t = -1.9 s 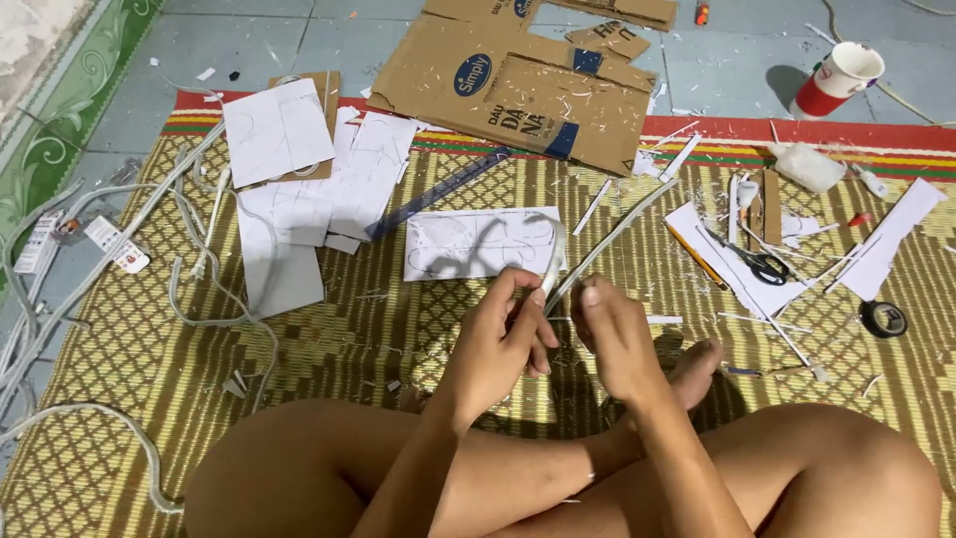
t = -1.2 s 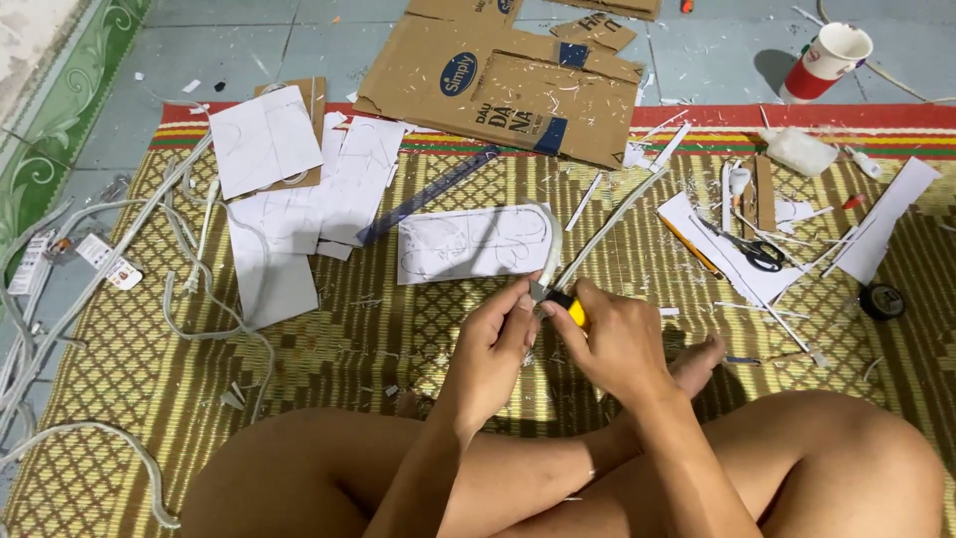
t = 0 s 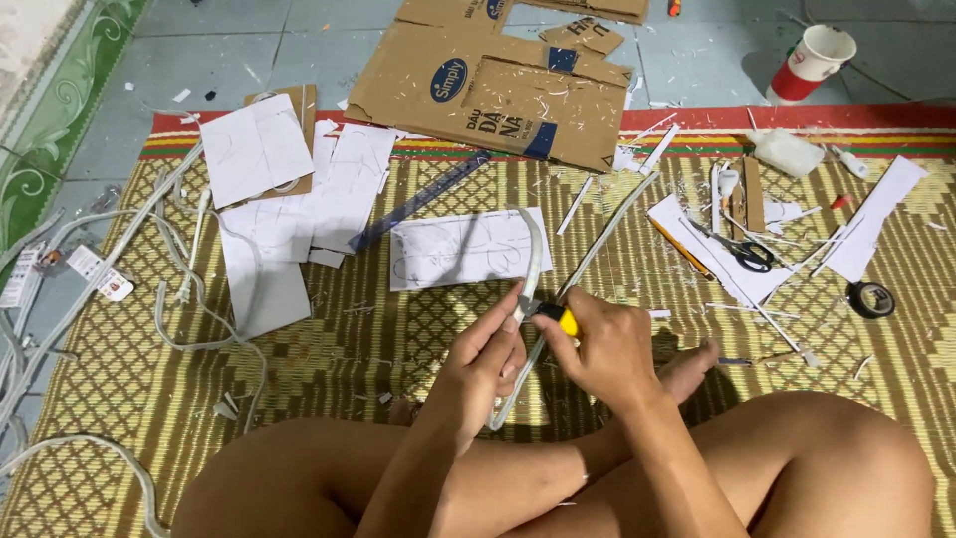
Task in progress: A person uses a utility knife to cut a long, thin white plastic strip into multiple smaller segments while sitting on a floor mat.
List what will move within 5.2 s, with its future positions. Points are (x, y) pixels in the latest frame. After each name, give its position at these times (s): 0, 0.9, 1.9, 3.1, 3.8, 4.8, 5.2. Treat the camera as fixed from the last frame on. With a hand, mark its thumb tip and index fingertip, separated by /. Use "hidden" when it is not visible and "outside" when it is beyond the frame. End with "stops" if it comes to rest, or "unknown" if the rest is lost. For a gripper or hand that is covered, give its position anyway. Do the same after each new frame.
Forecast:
right hand: (540, 314)/(574, 320) (533, 324)/(560, 326) (533, 327)/(556, 333) (536, 324)/(566, 330) (536, 325)/(570, 329) (530, 317)/(562, 316) (531, 319)/(562, 321)

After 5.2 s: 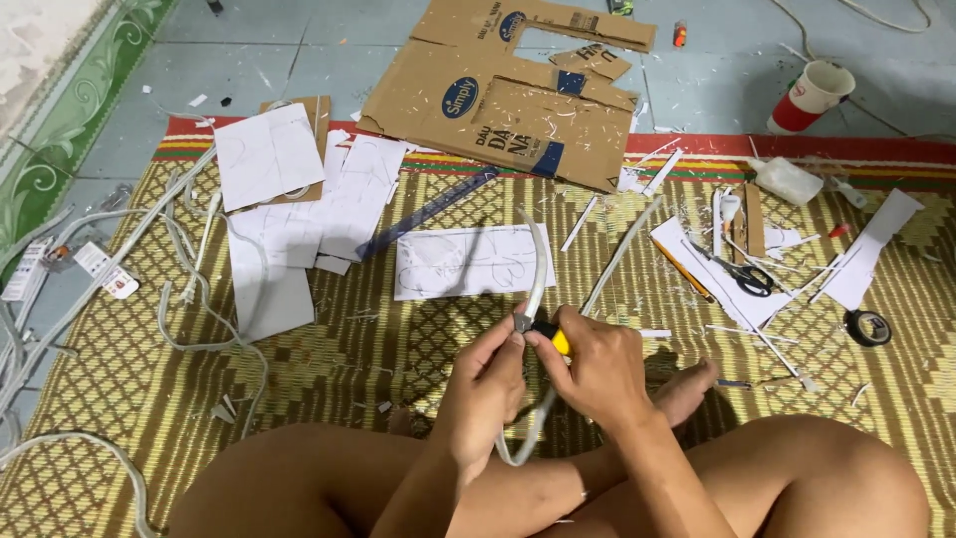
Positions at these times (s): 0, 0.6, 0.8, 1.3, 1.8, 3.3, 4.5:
yellow and black utility knife: (554, 336) (592, 324) (557, 340) (549, 339) (565, 330) (551, 341) (552, 339)
long white plastic strip: (521, 332) (490, 354) (513, 348) (512, 336) (509, 344) stops
left hand: (521, 346)/(533, 307) (488, 359)/(496, 314) (513, 356)/(518, 310) (506, 340)/(524, 301) (504, 344)/(519, 309) (507, 354)/(523, 313) (505, 361)/(518, 320)
right hand: (534, 333)/(565, 336) (571, 316)/(576, 335) (536, 341)/(561, 343) (526, 342)/(564, 351) (542, 331)/(564, 334) (530, 343)/(564, 349) (532, 341)/(567, 353)

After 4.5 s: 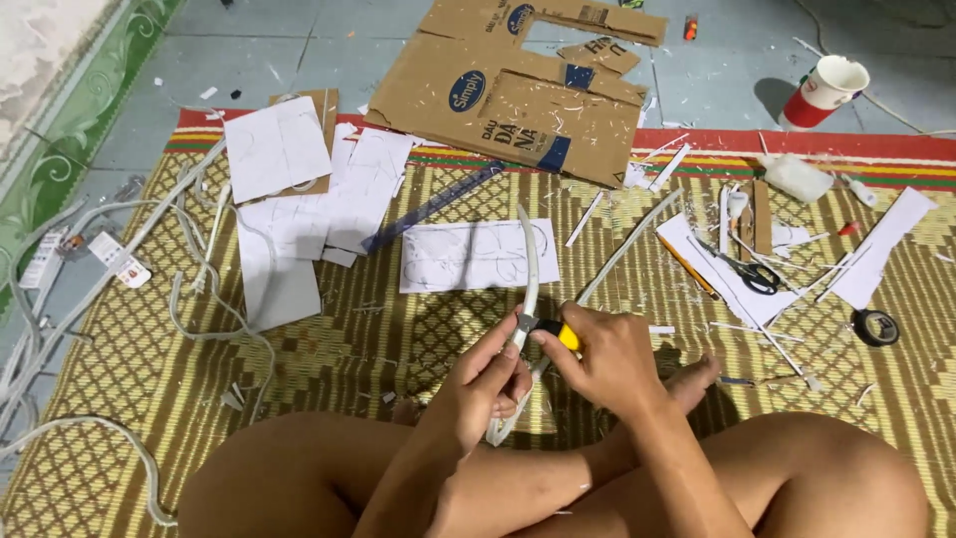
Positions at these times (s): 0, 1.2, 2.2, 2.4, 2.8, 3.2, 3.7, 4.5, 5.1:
yellow and black utility knife: (560, 332) (614, 300) (596, 301) (606, 291) (615, 276) (636, 290) (622, 285) (569, 322) (606, 308)
long white plastic strip: (517, 342) (532, 347) (543, 318) (539, 321) (539, 334) (538, 334) (531, 320) (534, 335) (527, 330)
left hand: (513, 352)/(527, 312) (535, 365)/(553, 339) (538, 314)/(558, 335) (535, 316)/(552, 346) (535, 329)/(564, 324) (538, 330)/(563, 337) (523, 322)/(555, 316) (535, 330)/(562, 322) (526, 342)/(537, 305)
right hand: (540, 334)/(575, 345) (577, 279)/(590, 305) (576, 305)/(601, 333) (590, 286)/(604, 317) (602, 288)/(595, 248) (601, 282)/(596, 277) (595, 284)/(607, 255) (555, 330)/(588, 322) (588, 310)/(592, 301)

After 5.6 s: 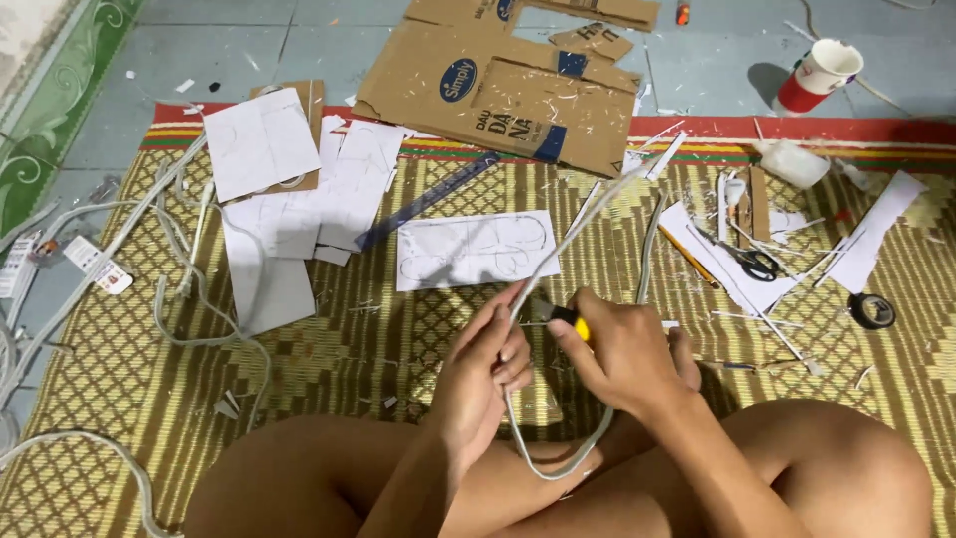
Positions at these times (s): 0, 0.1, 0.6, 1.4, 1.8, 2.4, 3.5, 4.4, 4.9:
yellow and black utility knife: (572, 321) (564, 321) (567, 320) (605, 298) (608, 287) (555, 328) (566, 322) (594, 318) (575, 322)
long white plastic strip: (506, 327) (518, 331) (530, 332) (541, 333) (551, 336) (527, 327) (529, 334) (530, 341) (542, 328)
left hand: (505, 318)/(527, 281) (511, 319)/(538, 290) (522, 326)/(545, 286) (532, 327)/(549, 331) (549, 346)/(576, 332) (525, 338)/(535, 355) (520, 346)/(542, 331) (523, 351)/(540, 322) (540, 341)/(554, 320)
right hand: (559, 323)/(586, 328) (549, 325)/(580, 322) (552, 321)/(588, 320) (564, 296)/(563, 302) (576, 264)/(585, 292) (540, 333)/(574, 338) (554, 329)/(586, 325) (583, 322)/(611, 315) (564, 327)/(590, 322)

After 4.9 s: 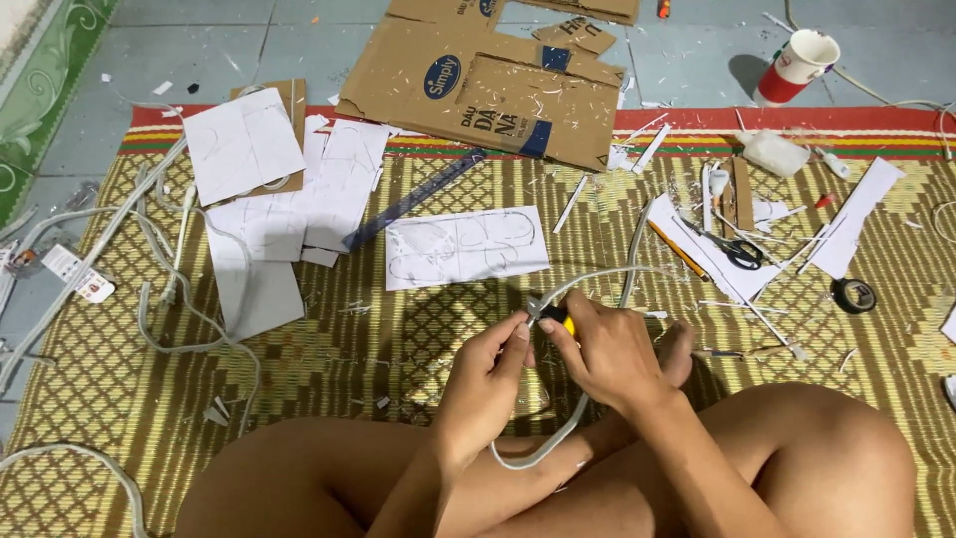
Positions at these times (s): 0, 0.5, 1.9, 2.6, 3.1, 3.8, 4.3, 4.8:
yellow and black utility knife: (560, 318) (604, 298) (586, 321) (629, 288) (593, 305) (627, 285) (637, 288) (677, 271)
long white plastic strip: (527, 326) (501, 333) (500, 360) (418, 374) (480, 368) (528, 334) (525, 335) (529, 322)
left hand: (526, 339)/(539, 317) (499, 335)/(523, 311) (505, 318)/(513, 349) (434, 315)/(429, 324) (505, 320)/(503, 350) (523, 328)/(546, 331) (528, 306)/(547, 328) (522, 325)/(539, 328)
right hand: (549, 324)/(576, 318) (591, 290)/(594, 313) (549, 325)/(545, 337) (594, 285)/(596, 285) (556, 288)/(558, 294) (583, 278)/(592, 284) (617, 241)/(604, 269) (670, 222)/(662, 244)

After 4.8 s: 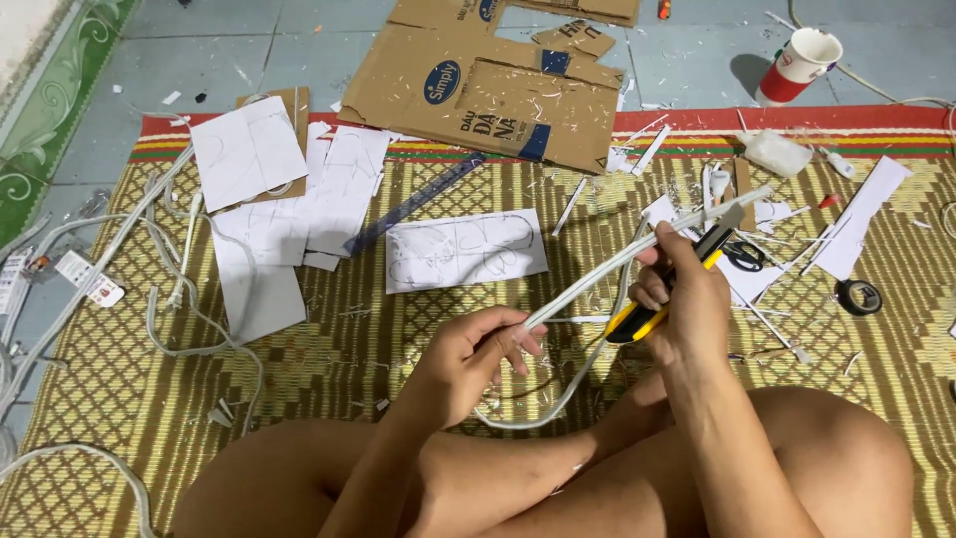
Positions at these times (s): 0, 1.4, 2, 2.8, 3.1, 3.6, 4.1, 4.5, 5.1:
yellow and black utility knife: (675, 275) (600, 305) (598, 296) (593, 301) (589, 307) (541, 307) (525, 339) (523, 337) (523, 331)
long white plastic strip: (527, 326) (528, 340) (532, 342) (528, 342) (548, 343) (498, 352) (499, 360) (489, 362) (484, 371)
left hand: (519, 330)/(537, 332) (528, 342)/(529, 338) (535, 363)/(556, 336) (531, 354)/(544, 323) (538, 356)/(558, 363) (487, 311)/(512, 342) (491, 307)/(509, 349) (485, 314)/(499, 352) (463, 300)/(487, 343)
right hand: (667, 225)/(659, 248) (562, 290)/(560, 291) (569, 282)/(556, 256) (558, 281)/(541, 277) (563, 283)/(535, 274) (552, 310)/(549, 305) (513, 340)/(531, 348) (512, 343)/(530, 339) (518, 333)/(516, 336)

